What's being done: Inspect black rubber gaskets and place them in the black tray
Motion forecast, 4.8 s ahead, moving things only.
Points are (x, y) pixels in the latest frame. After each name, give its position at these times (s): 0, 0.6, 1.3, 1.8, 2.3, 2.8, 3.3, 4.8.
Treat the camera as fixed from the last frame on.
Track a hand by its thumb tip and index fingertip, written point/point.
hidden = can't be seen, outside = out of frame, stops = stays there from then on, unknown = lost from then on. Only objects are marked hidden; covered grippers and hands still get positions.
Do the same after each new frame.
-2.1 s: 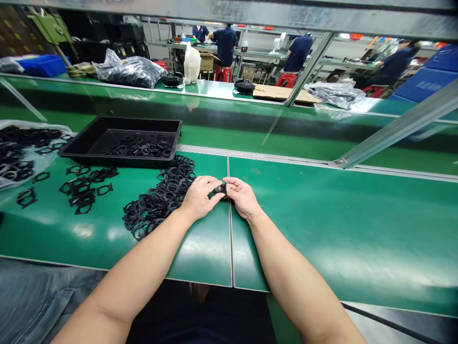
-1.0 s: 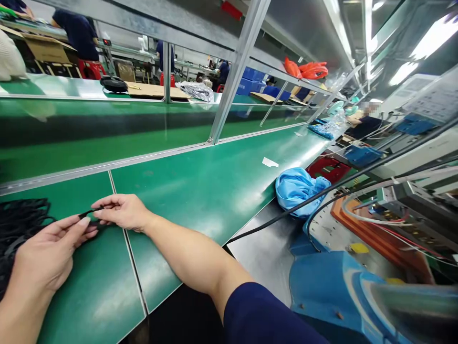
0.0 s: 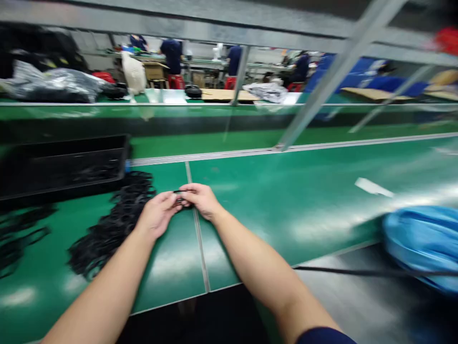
black rubber gasket: (179, 197) (176, 196) (175, 193) (175, 194) (174, 199) (173, 200) (177, 201) (170, 192)
left hand: (176, 196)/(175, 196) (172, 193)/(170, 187) (172, 193)/(176, 190) (172, 193)/(176, 191) (173, 195)/(175, 193) (172, 194)/(176, 196) (176, 197)/(179, 193) unknown

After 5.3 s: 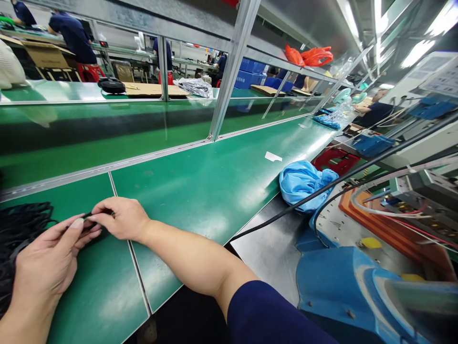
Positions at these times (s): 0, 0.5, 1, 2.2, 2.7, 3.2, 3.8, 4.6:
black rubber gasket: (88, 220) (92, 219) (83, 217) (80, 220) (75, 220) (76, 219) (76, 220) (84, 222)
left hand: (87, 221)/(85, 217) (90, 220)/(85, 221) (75, 219)/(81, 216) (74, 222)/(82, 214) (67, 222)/(70, 219) (65, 224)/(65, 219) (63, 225)/(65, 219) (88, 227)/(84, 214)
right hand: (88, 217)/(92, 218) (89, 216)/(93, 216) (90, 215)/(91, 211) (89, 217)/(85, 219) (88, 215)/(94, 206) (85, 218)/(86, 218) (86, 217)/(88, 217) (86, 214)/(94, 214)

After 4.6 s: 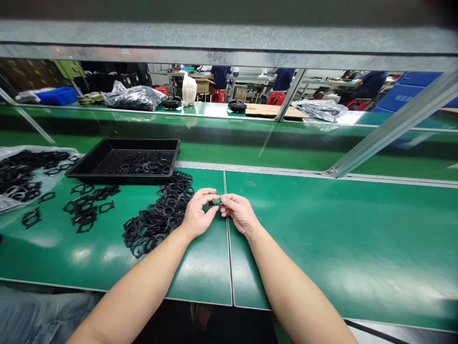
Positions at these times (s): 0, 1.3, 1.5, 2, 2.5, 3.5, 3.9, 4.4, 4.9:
black rubber gasket: hidden hidden hidden hidden (113, 190) (172, 180) (214, 198) (212, 200) (214, 202)
thin black rubber ring: hidden hidden hidden hidden hidden (224, 191) (228, 194) (220, 200) (217, 202)
right hand: (221, 198)/(221, 199) (213, 207)/(211, 200) (200, 223)/(197, 204) (200, 219)/(197, 204) (195, 218)/(195, 201) (225, 192)/(224, 189) (229, 189)/(228, 187) (221, 195)/(221, 191) (220, 200)/(219, 199)

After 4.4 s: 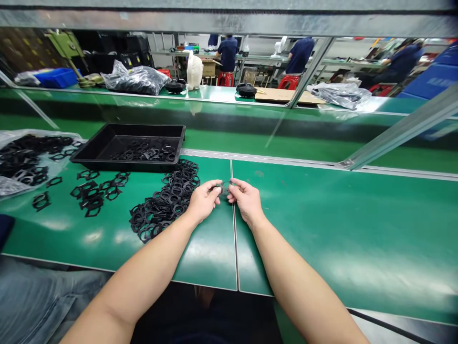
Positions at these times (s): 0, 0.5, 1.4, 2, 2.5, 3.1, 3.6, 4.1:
left hand: (222, 188)/(222, 182) (226, 197)/(224, 185) (228, 199)/(227, 186) (224, 190)/(218, 178) (221, 186)/(221, 185) stops

